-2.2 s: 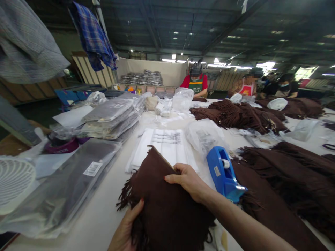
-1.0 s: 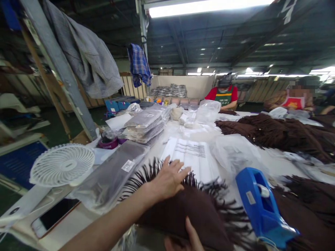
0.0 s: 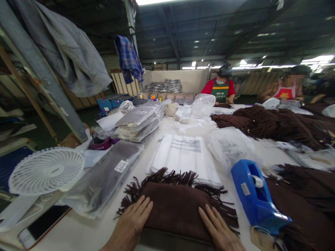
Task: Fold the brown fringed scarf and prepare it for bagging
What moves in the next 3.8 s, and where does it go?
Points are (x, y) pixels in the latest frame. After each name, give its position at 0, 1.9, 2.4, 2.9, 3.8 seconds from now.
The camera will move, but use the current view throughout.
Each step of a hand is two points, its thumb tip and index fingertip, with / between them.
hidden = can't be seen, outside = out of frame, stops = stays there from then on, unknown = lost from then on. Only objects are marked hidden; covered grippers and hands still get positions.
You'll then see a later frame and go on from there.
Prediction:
left hand: (133, 219)/(152, 203) (194, 245)/(201, 230) unknown

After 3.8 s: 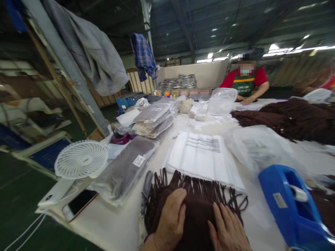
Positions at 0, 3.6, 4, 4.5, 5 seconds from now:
left hand: (180, 207)/(185, 194) (150, 202)/(154, 193) outside outside outside/(170, 239)

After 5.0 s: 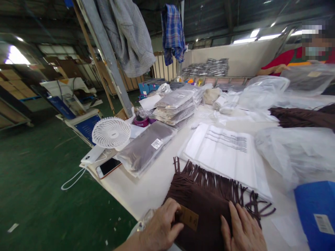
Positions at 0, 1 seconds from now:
brown fringed scarf: (207, 211) (211, 205)
left hand: (174, 225)/(179, 215) (178, 168)/(175, 175)
right hand: (223, 219)/(230, 202) (257, 206)/(252, 215)

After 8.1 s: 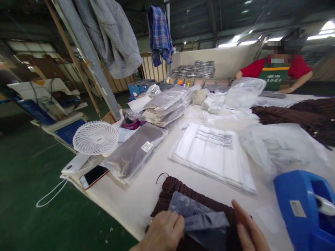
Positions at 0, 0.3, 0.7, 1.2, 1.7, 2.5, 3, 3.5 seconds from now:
brown fringed scarf: (196, 216) (200, 202) (192, 170) (192, 170) hidden hidden hidden hidden
small clear plastic pouch: (200, 218) (191, 209) (180, 198) hidden hidden hidden hidden hidden

